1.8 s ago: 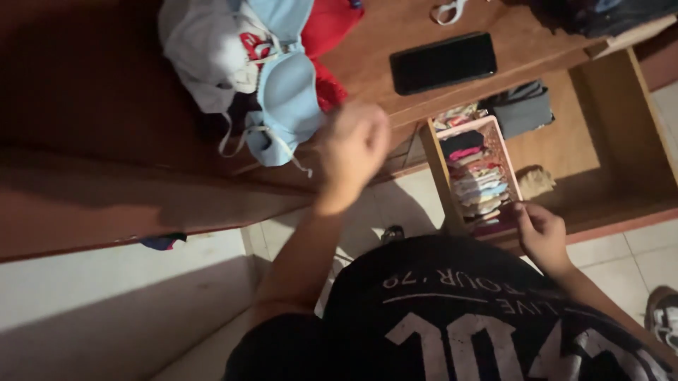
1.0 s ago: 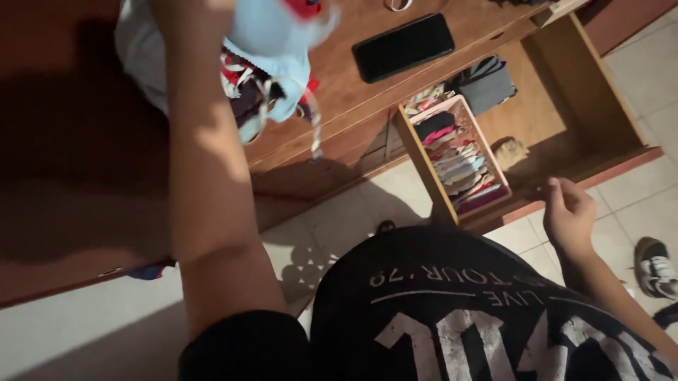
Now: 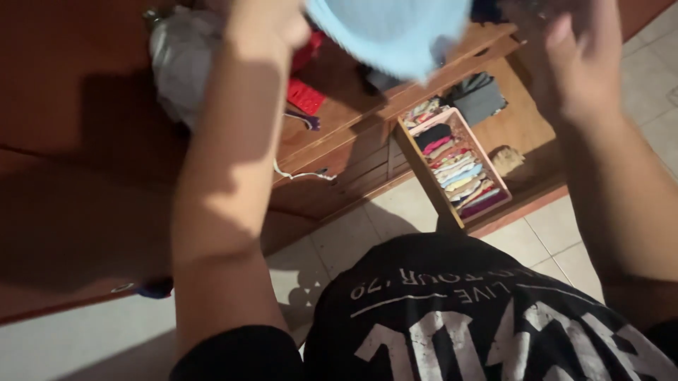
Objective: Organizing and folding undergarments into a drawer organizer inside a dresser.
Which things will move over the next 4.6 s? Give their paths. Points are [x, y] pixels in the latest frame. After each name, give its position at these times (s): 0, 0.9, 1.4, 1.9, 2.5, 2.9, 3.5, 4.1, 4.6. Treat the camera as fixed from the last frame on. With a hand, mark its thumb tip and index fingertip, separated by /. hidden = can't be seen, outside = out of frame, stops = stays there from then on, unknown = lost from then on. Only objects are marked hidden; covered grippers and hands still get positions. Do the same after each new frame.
light blue bra: [387, 30] [450, 168] [418, 155] [374, 42] [363, 71] stops
white ribbed bra: [182, 64] [182, 64] [182, 64] [158, 82] [138, 77] [365, 96] [412, 133] [407, 148] [415, 145]
left hand: outside [428, 145]/[435, 136] [363, 156]/[374, 148] [207, 83]/[189, 78] [101, 68]/[78, 55] [319, 111]/[312, 97] [389, 150]/[371, 127] [395, 166]/[381, 159] [398, 150]/[381, 140]
right hand: [559, 33]/outside [518, 122]/[488, 121] [502, 112]/[480, 122] [430, 4]/outside [420, 50]/[425, 23] [401, 103]/[395, 57] [422, 124]/[442, 96] [409, 194]/[409, 152] [448, 129]/[428, 116]

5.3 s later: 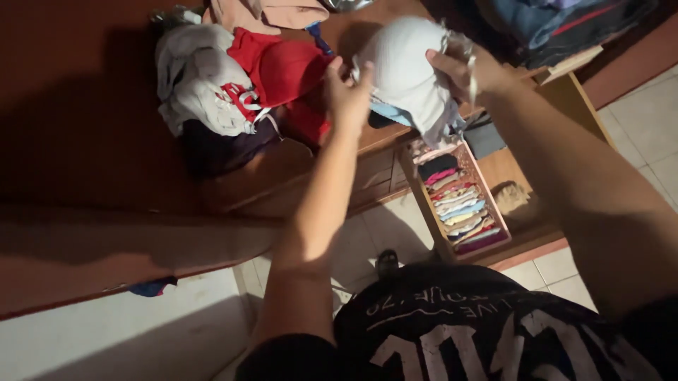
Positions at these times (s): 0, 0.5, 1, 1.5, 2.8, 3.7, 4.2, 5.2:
white ribbed bra: [408, 69] [397, 74] [367, 75] [382, 72] stops
plain off-white bra: [207, 93] [207, 93] [207, 93] [213, 79] [210, 68] [300, 96] [360, 157] [487, 233]
red bra strap: [239, 99] [239, 99] [239, 99] [239, 99] hidden [338, 215] [354, 197] [441, 190]
left hand: [373, 67]/[347, 55] [417, 96]/[406, 60] [317, 77]/[317, 53] [208, 68]/[206, 47] [186, 4]/outside [293, 37]/[309, 22] [273, 86]/[251, 104] unknown
right hand: [434, 57]/[432, 49] [447, 64]/[441, 50] [404, 96]/[395, 63] [411, 125]/[400, 94] [408, 140]/[396, 123] [339, 80]/[313, 47] [448, 178]/[463, 173] [536, 270]/[527, 227]

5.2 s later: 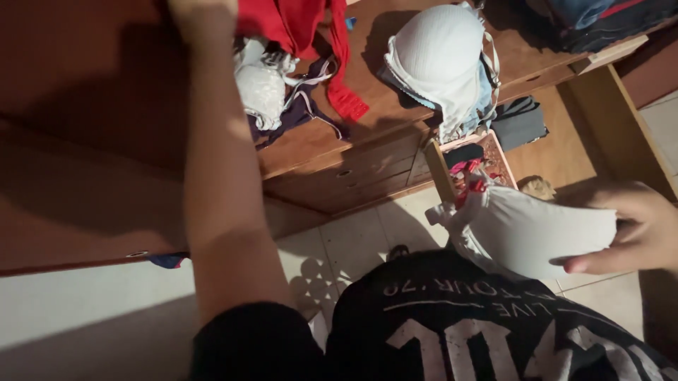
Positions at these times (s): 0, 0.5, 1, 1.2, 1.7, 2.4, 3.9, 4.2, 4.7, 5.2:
plain off-white bra: [530, 233] [523, 226] [521, 224] [508, 229] [522, 227] [502, 246] [520, 245] [531, 245] [535, 249] [526, 250]
red bra: hidden hidden [282, 70] [246, 87] stops
red bra strap: [475, 187] [450, 194] [449, 193] [434, 204] [451, 224] [454, 235] [490, 227] [489, 235] [499, 238] [476, 238]
right hand: [574, 275]/[567, 230] [565, 265]/[555, 216] [557, 263]/[549, 225] [547, 262]/[535, 230] [560, 217]/[519, 179] [486, 247]/[488, 238] [502, 252]/[505, 243] [515, 246]/[514, 241] [513, 252]/[511, 242] [514, 245]/[504, 236]

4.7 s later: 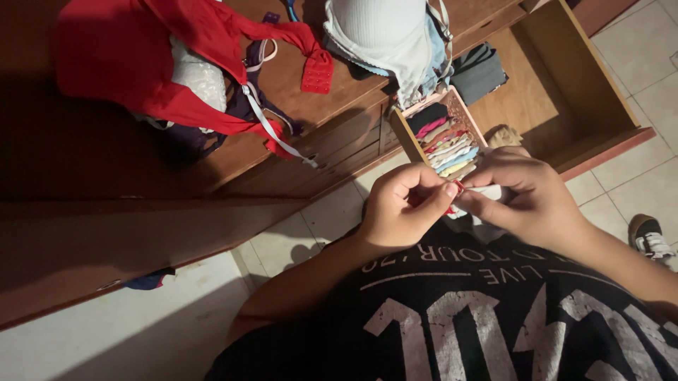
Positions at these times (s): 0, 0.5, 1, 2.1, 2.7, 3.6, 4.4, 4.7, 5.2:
plain off-white bra: [482, 201] [479, 204] [497, 189] [492, 207] [487, 203] [482, 199] [491, 203] [490, 204] [494, 200]
red bra strap: [453, 196] [435, 200] [424, 187] [438, 196] [430, 201] [426, 221] [439, 213] [435, 221] [437, 226]
left hand: [452, 193]/[444, 201] [422, 165]/[423, 161] [294, 36]/[294, 20] [456, 202]/[448, 208] [446, 212]/[446, 217] [447, 237]/[434, 241] [448, 220]/[452, 217] [451, 227]/[439, 230] [450, 242]/[446, 238]
right hand: [464, 207]/[461, 198] [467, 201]/[458, 193] [502, 164]/[488, 162] [477, 202]/[479, 197] [465, 209]/[469, 198] [461, 230]/[463, 222] [472, 226]/[470, 211] [474, 227]/[480, 222] [471, 234]/[464, 227]

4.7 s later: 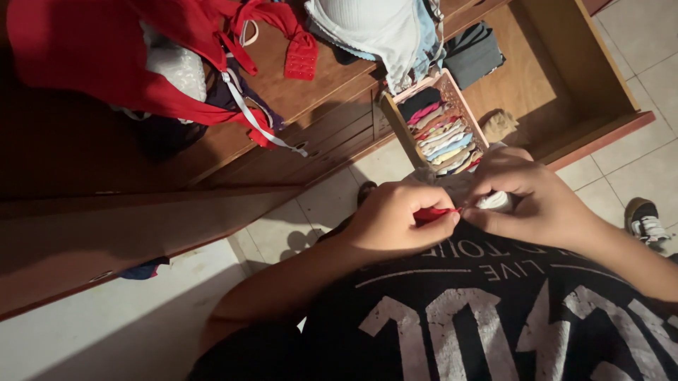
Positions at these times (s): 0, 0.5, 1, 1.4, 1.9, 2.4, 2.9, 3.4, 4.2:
plain off-white bra: [487, 196] [491, 192] [462, 186] [418, 145] [417, 156] [411, 153] [415, 170] [407, 169] [460, 93]
red bra strap: [432, 215] [434, 219] [427, 210] [428, 211] [431, 222] [439, 215] [453, 225] [453, 224] [511, 124]
left hand: [448, 220]/[436, 223] [448, 235]/[443, 231] [444, 221]/[436, 223] [440, 220]/[435, 217] [441, 234]/[423, 231] [441, 225]/[447, 233] [448, 239]/[458, 241] [444, 237]/[453, 235] [481, 140]/[501, 113]
right hand: [472, 220]/[477, 215] [469, 226]/[461, 220] [476, 222]/[472, 203] [464, 216]/[464, 206] [462, 222]/[456, 208] [454, 205]/[456, 202] [465, 226]/[466, 219] [462, 224]/[465, 216] [514, 124]/[521, 111]

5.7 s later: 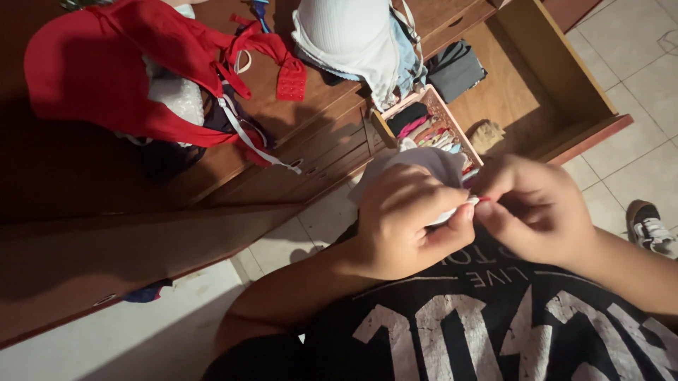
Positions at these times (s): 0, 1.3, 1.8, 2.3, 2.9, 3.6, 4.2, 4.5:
plain off-white bra: [415, 175] [411, 215] [405, 216] [332, 194] [333, 165] [404, 78] [395, 130] [392, 31]
red bra strap: [484, 199] [474, 193] [449, 196] [306, 37] [233, 25] stops
left hand: [466, 203]/[463, 204] [443, 210]/[443, 198] [441, 200]/[437, 178] [349, 202]/[328, 178] [315, 174]/[312, 161] [376, 185]/[365, 174] [372, 135]/[349, 108] [316, 150]/[303, 137]
right hand: [484, 209]/[487, 214] [485, 191]/[483, 199] [460, 195]/[458, 207] outside [349, 155]/[341, 145] [444, 62]/[450, 51] [413, 150]/[406, 136] outside

